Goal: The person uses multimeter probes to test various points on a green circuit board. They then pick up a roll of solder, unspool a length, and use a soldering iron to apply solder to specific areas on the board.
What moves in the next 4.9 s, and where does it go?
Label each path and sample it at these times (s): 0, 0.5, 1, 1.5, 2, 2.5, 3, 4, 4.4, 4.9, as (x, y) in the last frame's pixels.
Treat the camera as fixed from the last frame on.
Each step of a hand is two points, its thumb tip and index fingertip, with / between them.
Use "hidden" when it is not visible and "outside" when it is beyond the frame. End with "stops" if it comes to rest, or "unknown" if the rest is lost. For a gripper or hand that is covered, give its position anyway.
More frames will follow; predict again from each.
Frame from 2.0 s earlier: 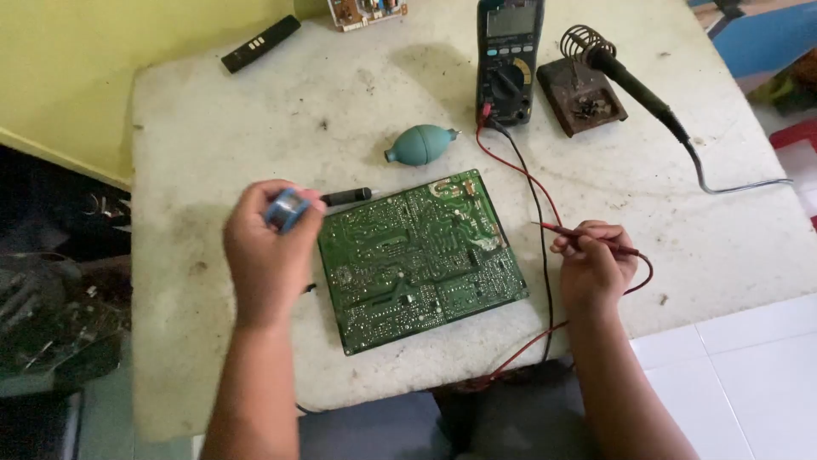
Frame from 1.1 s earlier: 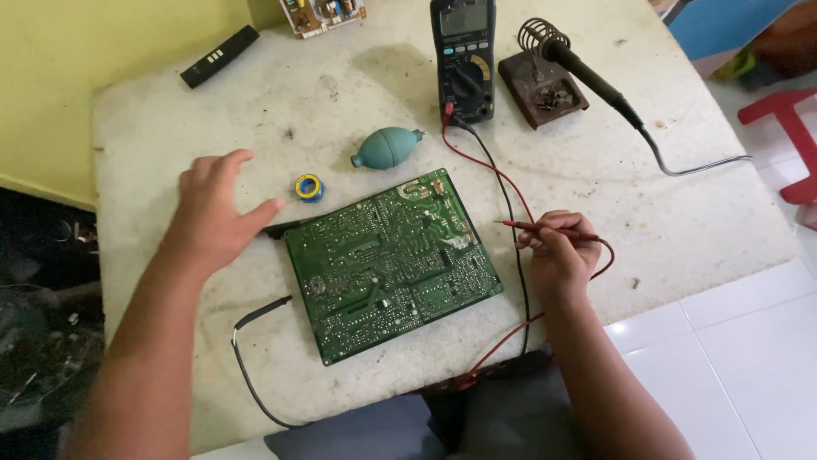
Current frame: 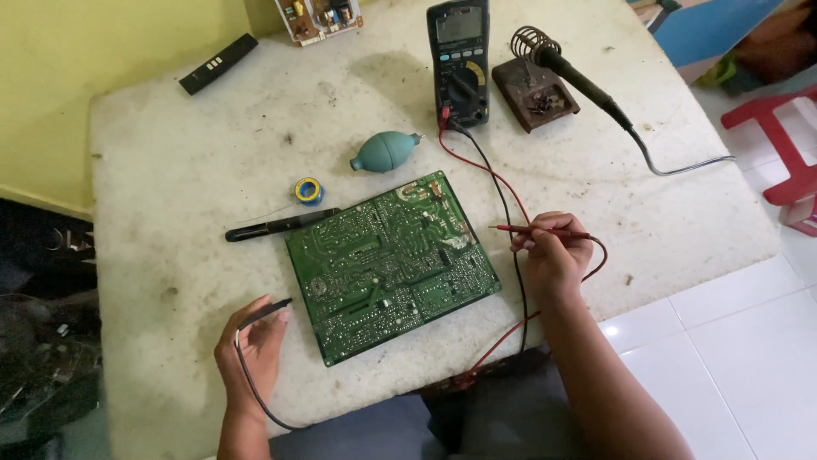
black multimeter probe: (264, 312) (316, 328) (435, 284) stops
red multimeter probe: (539, 231) (535, 235) (518, 262) (512, 265) stops
left hand: (284, 317)/(269, 300) (345, 306)/(337, 297) (453, 272)/(450, 263) stops
right hand: (534, 234)/(540, 233) (529, 240)/(530, 233) (504, 262)/(510, 258) (497, 263)/(503, 264) (497, 266)/(503, 266) (497, 267)/(504, 266) (497, 265)/(504, 266) (495, 262)/(499, 258) stops

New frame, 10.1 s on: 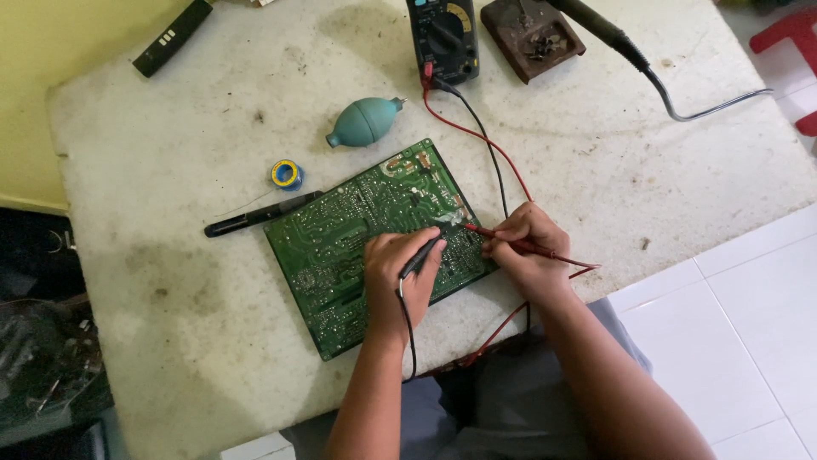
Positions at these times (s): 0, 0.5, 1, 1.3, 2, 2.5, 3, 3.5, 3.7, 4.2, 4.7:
left hand: (443, 240)/(438, 230) (443, 240)/(438, 229) (443, 240)/(438, 229) (439, 242)/(436, 231) (452, 256)/(452, 251) (444, 251)/(442, 244) stops

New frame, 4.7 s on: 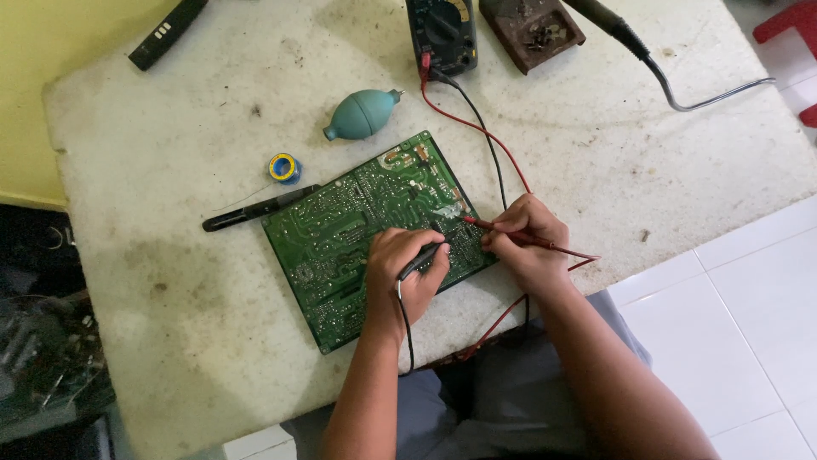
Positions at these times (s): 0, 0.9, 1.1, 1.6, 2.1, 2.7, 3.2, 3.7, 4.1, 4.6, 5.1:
red multimeter probe: (507, 231) (538, 259) stops
left hand: (447, 245)/(442, 237) (447, 246)/(443, 240) (447, 248)/(443, 242) (447, 246)/(443, 240) (447, 248)/(444, 242) (447, 248)/(443, 243) (447, 248)/(444, 242) (449, 260)/(446, 256) stops
right hand: (491, 232)/(497, 231) (521, 253)/(529, 257) (522, 253)/(533, 256) (519, 253)/(529, 255) stops

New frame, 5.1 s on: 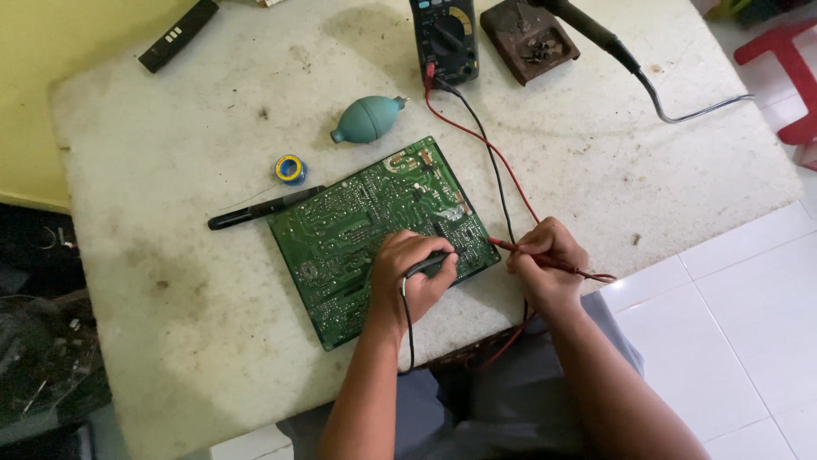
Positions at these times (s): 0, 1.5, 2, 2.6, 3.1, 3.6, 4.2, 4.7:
red multimeter probe: (532, 256) (530, 285) stops
right hand: (519, 253)/(526, 252) (509, 279)/(523, 285) stops

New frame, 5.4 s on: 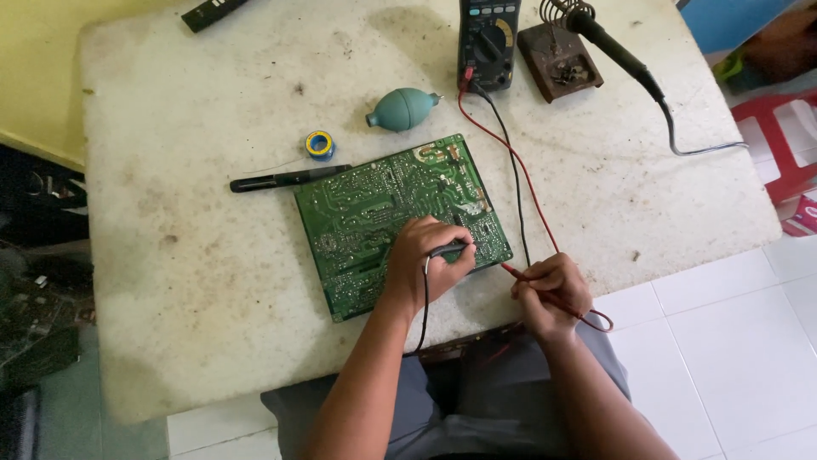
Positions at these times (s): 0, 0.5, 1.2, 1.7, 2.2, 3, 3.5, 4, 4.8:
black multimeter probe: (449, 248) (449, 249) (448, 249) (438, 255) (427, 322) stops
red multimeter probe: (541, 291) (539, 290) (539, 289) (540, 290) (541, 288) (540, 288) (540, 288) (539, 282) (500, 284)
left hand: (471, 245)/(469, 247) (472, 246)/(468, 245) (471, 246)/(469, 246) (465, 244)/(465, 240) (449, 299)/(448, 294) stops
right hand: (523, 280)/(537, 289) (522, 279)/(534, 287) (520, 281)/(532, 286) (520, 281)/(538, 289) (521, 280)/(535, 287) (523, 279)/(539, 285) (523, 279)/(539, 287) (520, 274)/(532, 281) (476, 277)/(490, 282)

